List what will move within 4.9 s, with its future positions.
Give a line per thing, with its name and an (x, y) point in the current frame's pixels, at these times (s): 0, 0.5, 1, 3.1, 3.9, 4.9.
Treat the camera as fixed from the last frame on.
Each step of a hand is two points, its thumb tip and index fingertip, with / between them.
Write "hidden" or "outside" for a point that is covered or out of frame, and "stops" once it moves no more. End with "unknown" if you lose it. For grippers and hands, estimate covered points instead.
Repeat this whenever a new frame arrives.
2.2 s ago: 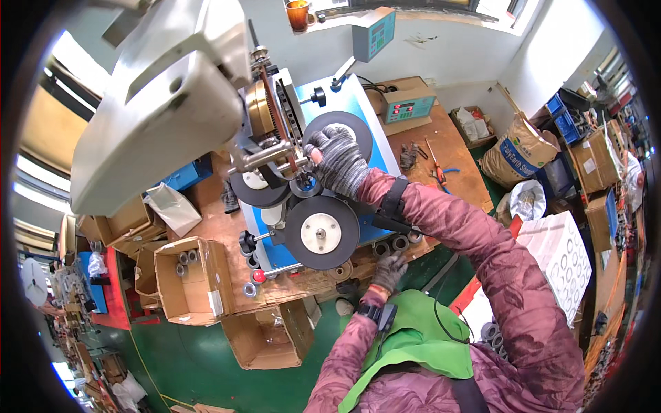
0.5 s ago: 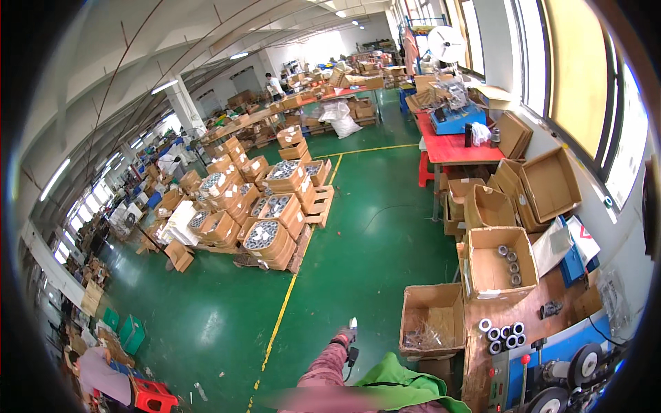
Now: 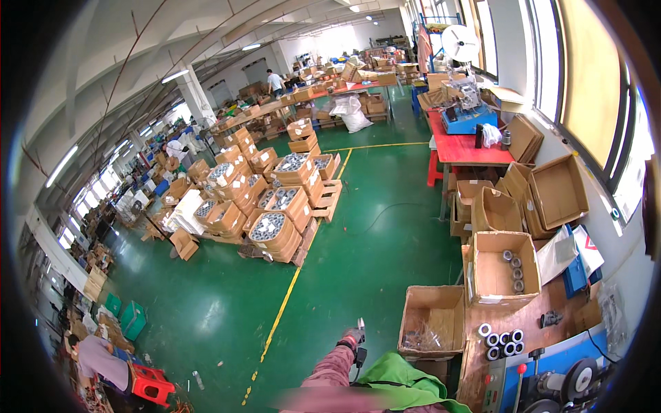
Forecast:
silver film-wrapped ring core: (484, 329) (484, 329) (484, 329) (484, 329) (485, 329) (461, 331)
small metal snips: (360, 325) (366, 331) (366, 334) (476, 385) outside (443, 354)
left hand: (362, 332)/(361, 336) (368, 337)/(365, 341) (364, 341)/(361, 346) (463, 387)/(468, 390) (472, 339)/(483, 337) (456, 330)/(464, 320)
right hand: (566, 293)/(572, 289) (568, 318)/(573, 315) (565, 335)/(569, 332) (472, 398)/(477, 388) outside (432, 368)/(435, 361)

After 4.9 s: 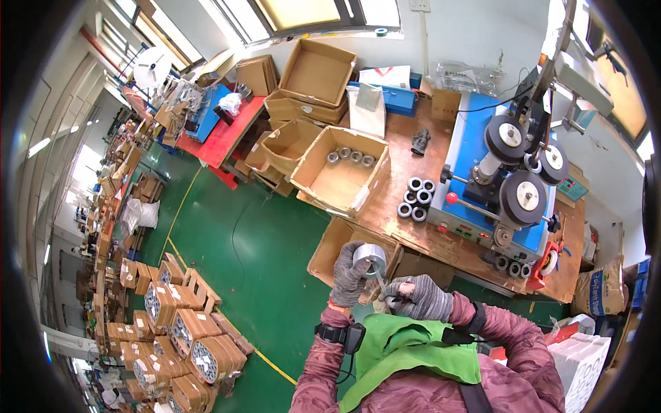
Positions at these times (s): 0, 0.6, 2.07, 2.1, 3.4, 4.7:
silver film-wrapped ring core: (370, 259) (312, 251) (319, 266) (320, 264) (323, 263) (315, 257)
small metal snips: (384, 287) (323, 276) (362, 232) (361, 231) hidden hidden
left hand: (367, 262)/(362, 245) (323, 254)/(326, 238) (317, 258)/(329, 248) (317, 254)/(329, 246) (328, 235)/(343, 245) (308, 238)/(327, 245)
right hand: (395, 303)/(388, 299) (331, 292)/(324, 284) (348, 241)/(340, 248) (348, 241)/(340, 248) (336, 265)/(339, 246) (329, 214)/(328, 212)

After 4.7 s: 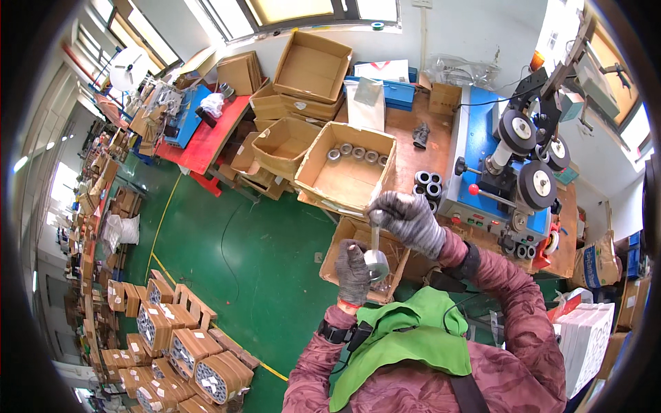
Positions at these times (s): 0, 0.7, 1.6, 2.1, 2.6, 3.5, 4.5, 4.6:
silver film-wrapped ring core: (375, 265) (376, 275) (355, 262) (362, 269) (363, 271) (367, 262) (370, 277) (370, 277)
left hand: (351, 245)/(364, 250) (348, 252)/(376, 260) (323, 244)/(349, 254) (347, 247)/(362, 249) (351, 242)/(371, 252) (339, 244)/(355, 251) (349, 252)/(361, 263) (350, 252)/(362, 263)
right hand: (377, 216)/(374, 214) (401, 240)/(402, 245) (365, 272)/(365, 255) (367, 267)/(371, 248) (371, 278)/(360, 271) (376, 248)/(376, 247) stops

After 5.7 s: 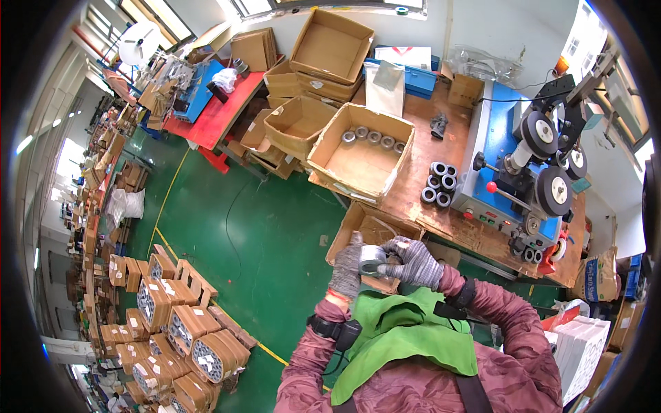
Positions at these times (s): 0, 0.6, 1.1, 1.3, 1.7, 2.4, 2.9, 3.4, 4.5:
silver film-wrapped ring core: (372, 259) (372, 264) (372, 252) (373, 251) (381, 263) (371, 259) (375, 266) (373, 265) (386, 266)
small metal snips: (400, 246) (387, 265) (374, 283) (379, 281) (394, 223) (402, 246) hidden hidden (400, 219)
left hand: (351, 239)/(362, 248) (362, 239)/(373, 243) (351, 234)/(366, 241) (350, 234)/(367, 242) (361, 241)/(371, 250) (347, 237)/(371, 248) (367, 239)/(380, 243) (370, 238)/(381, 242) (370, 242)/(379, 250)
right hand: (380, 272)/(382, 253) (381, 267)/(377, 245) (380, 275)/(372, 265) (385, 276)/(378, 262) (384, 239)/(385, 242) (379, 276)/(382, 254) (383, 268)/(383, 243) (385, 269)/(376, 261) (388, 247)/(388, 253)

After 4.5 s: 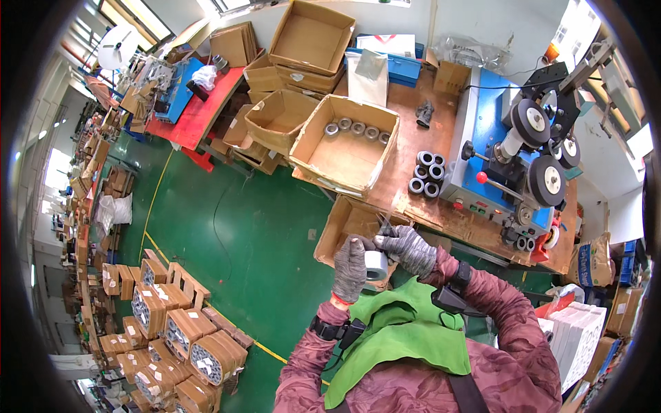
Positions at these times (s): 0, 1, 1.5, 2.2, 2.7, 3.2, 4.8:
silver film-wrapped ring core: (375, 265) (339, 265) (346, 275) (339, 285) (437, 267) (477, 262) (488, 272)
small metal snips: (385, 222) (353, 246) (355, 239) (460, 232) (487, 230) (513, 228) (513, 228)
left hand: (357, 241)/(367, 249) (351, 271)/(341, 262) (349, 276)/(347, 274) (338, 285)/(336, 284) (438, 269)/(435, 265) (477, 269)/(477, 265) (490, 277)/(485, 270)
right hand: (376, 245)/(376, 252) (379, 260)/(374, 279) (368, 268)/(367, 279) (450, 244)/(445, 247) (504, 269)/(502, 266) (546, 265)/(548, 260) (527, 265)/(524, 268)

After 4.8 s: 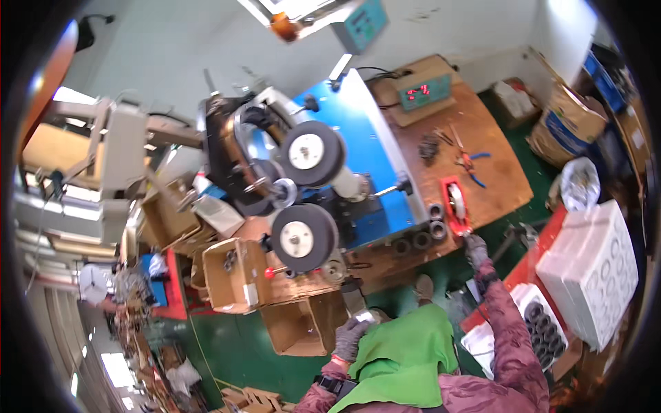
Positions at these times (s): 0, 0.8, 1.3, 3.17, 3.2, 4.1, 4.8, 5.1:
silver film-wrapped ring core: (366, 319) (358, 319) (325, 325) (362, 334) (363, 335) (368, 329) (360, 322) (374, 287)
left hand: (366, 326)/(365, 317) (361, 325)/(363, 316) (327, 331)/(329, 318) (337, 343)/(335, 337) (336, 341)/(334, 336) (347, 346)/(346, 338) (342, 347)/(338, 339) (371, 346)/(366, 333)
right hand: (464, 235)/(463, 241) (445, 276)/(447, 278) (339, 349)/(347, 341) (362, 335)/(354, 323) (362, 336)/(353, 325) (370, 331)/(362, 318) (365, 323)/(367, 312) (375, 293)/(380, 285)

